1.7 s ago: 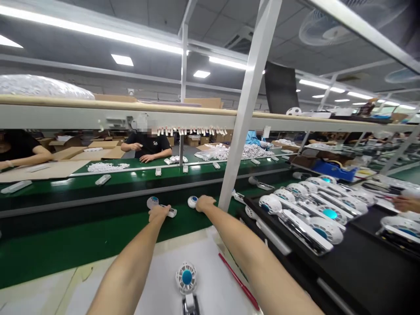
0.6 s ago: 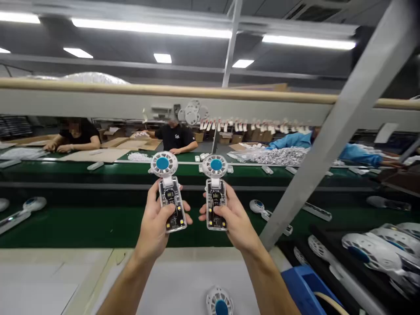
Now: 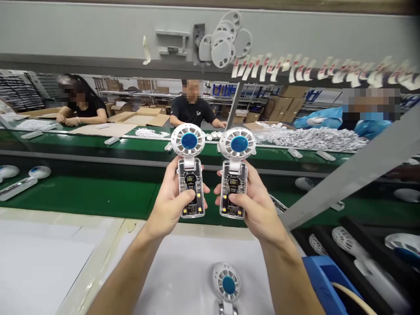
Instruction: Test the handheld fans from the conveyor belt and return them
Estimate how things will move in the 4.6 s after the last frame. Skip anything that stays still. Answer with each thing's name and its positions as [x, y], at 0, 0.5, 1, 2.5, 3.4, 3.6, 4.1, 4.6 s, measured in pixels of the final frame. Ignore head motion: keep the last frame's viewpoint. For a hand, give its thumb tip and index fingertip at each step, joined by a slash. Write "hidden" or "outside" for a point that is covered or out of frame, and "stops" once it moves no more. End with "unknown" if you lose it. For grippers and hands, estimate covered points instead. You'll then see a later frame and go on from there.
white handheld fan with blue center: [190, 171] [188, 173] [188, 174] [158, 183] [157, 197] stops
white handheld fan with blue center: [235, 172] [240, 175] [241, 175] [285, 200] [228, 200] stops
white handheld fan with blue center: hidden hidden hidden [219, 197] [198, 196] [192, 196] [189, 171] [194, 173]
white handheld fan with blue center: hidden hidden hidden [256, 182] [249, 185] [245, 190] [242, 164] [237, 173]
left hand: [199, 188]/[186, 157] [198, 190]/[185, 158] [197, 190]/[187, 160] [178, 176]/[169, 176] [200, 192]/[191, 192] [197, 191]/[190, 189] [196, 179]/[186, 161] [203, 191]/[193, 160]
right hand: [227, 193]/[234, 160] [232, 193]/[236, 160] [235, 192]/[238, 160] [238, 180]/[244, 177] [247, 189]/[256, 185] [242, 190]/[248, 190] [240, 171]/[238, 164] [230, 187]/[236, 157]

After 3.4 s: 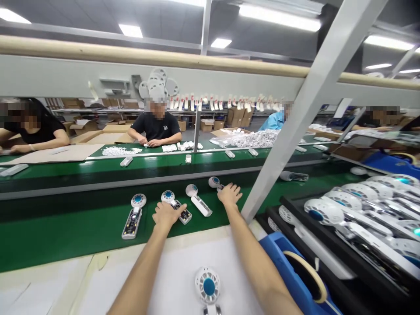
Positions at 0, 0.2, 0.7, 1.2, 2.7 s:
white handheld fan with blue center: [176, 207] [170, 208] [157, 185] [160, 186] [152, 184]
white handheld fan with blue center: [219, 186] [216, 192] [206, 170] [196, 179] [195, 179]
left hand: [177, 203]/[168, 204] [174, 203]/[167, 201] [165, 191]/[155, 175] [168, 201]/[159, 175] [161, 198]/[152, 175]
right hand: [218, 190]/[225, 185] [214, 193]/[219, 191] [205, 176]/[204, 170] [192, 193]/[196, 165] [191, 195]/[195, 166]

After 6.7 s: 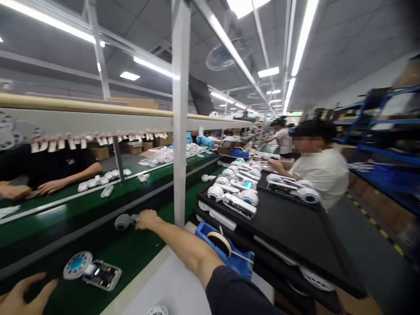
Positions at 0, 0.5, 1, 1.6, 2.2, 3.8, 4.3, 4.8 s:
white handheld fan with blue center: [130, 221] [112, 212] [113, 219] [90, 236] [91, 234] hidden [47, 293] [45, 284]
white handheld fan with blue center: [208, 178] [208, 178] [208, 178] [208, 178] [208, 178] [208, 178] [208, 178] [151, 207]
right hand: [134, 222]/[139, 219] [113, 224]/[113, 207] [109, 237]/[108, 205] [82, 268]/[82, 221] [82, 266]/[77, 223] [131, 216]/[127, 213] [143, 209]/[148, 201] [142, 216]/[146, 210]

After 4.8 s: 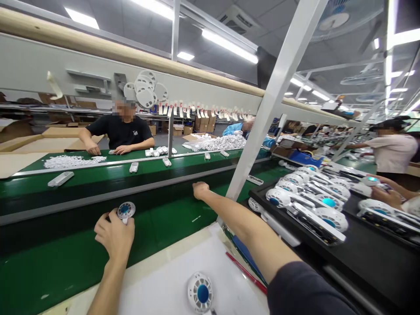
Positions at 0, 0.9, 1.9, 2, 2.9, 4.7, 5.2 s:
white handheld fan with blue center: [125, 217] [71, 244] stops
white handheld fan with blue center: [199, 188] [178, 205] [166, 202] [165, 203] [162, 200] [126, 223] [99, 234]
white handheld fan with blue center: hidden [222, 185] [222, 185] [222, 185] [222, 185] [196, 193] [194, 165]
left hand: [129, 214]/[118, 210] [188, 221]/[180, 197] [178, 215]/[168, 194] [178, 216]/[168, 194] [176, 215]/[166, 198] [131, 213]/[124, 214] [139, 200]/[139, 196]
right hand: [189, 193]/[192, 189] [182, 181]/[179, 160] [176, 179]/[171, 176] [175, 181]/[171, 179] [181, 191]/[182, 186] [191, 194]/[194, 194] [187, 184]/[187, 168]

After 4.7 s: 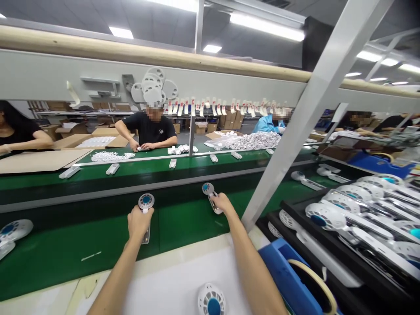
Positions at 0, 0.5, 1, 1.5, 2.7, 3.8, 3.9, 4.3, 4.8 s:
white handheld fan with blue center: [145, 217] [116, 226] stops
white handheld fan with blue center: [211, 198] [199, 173] [163, 197] [160, 199] [139, 193] [146, 202] [147, 203] [154, 217] [130, 224]
left hand: [151, 207]/[145, 207] [156, 198]/[156, 193] [191, 243]/[170, 180] [185, 241]/[170, 181] [173, 218]/[160, 184] unknown
right hand: [210, 195]/[213, 196] [202, 186]/[203, 170] [177, 215]/[179, 179] [174, 220]/[175, 180] [166, 213]/[176, 175] [194, 188]/[190, 186] [196, 188]/[192, 187] [202, 189]/[204, 189] [222, 195]/[231, 188]

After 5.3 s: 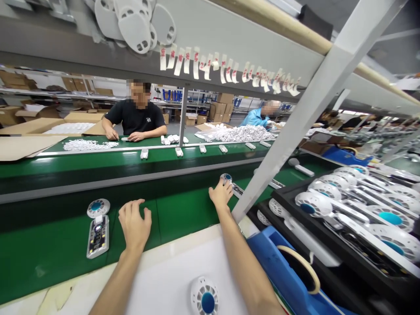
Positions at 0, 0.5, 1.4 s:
white handheld fan with blue center: [232, 186] [226, 189] [180, 186]
right hand: [212, 188]/[222, 179] [213, 191]/[224, 183] [180, 190]/[176, 183]

